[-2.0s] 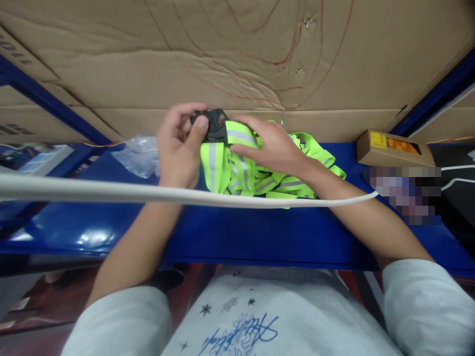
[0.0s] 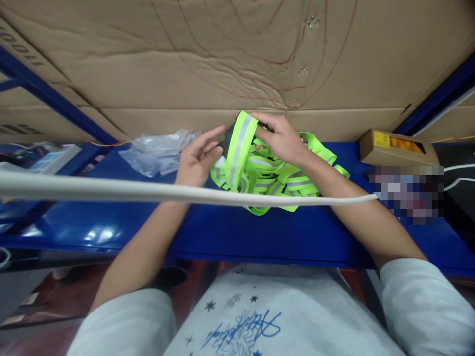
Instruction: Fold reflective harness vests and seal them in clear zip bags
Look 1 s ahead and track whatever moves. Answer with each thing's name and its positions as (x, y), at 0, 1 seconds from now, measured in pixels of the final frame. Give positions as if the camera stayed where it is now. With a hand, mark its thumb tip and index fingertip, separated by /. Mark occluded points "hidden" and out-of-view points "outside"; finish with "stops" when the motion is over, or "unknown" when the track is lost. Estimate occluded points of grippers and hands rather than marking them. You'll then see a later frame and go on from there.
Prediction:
right hand: (242, 123)/(233, 125) (234, 142)/(229, 110)

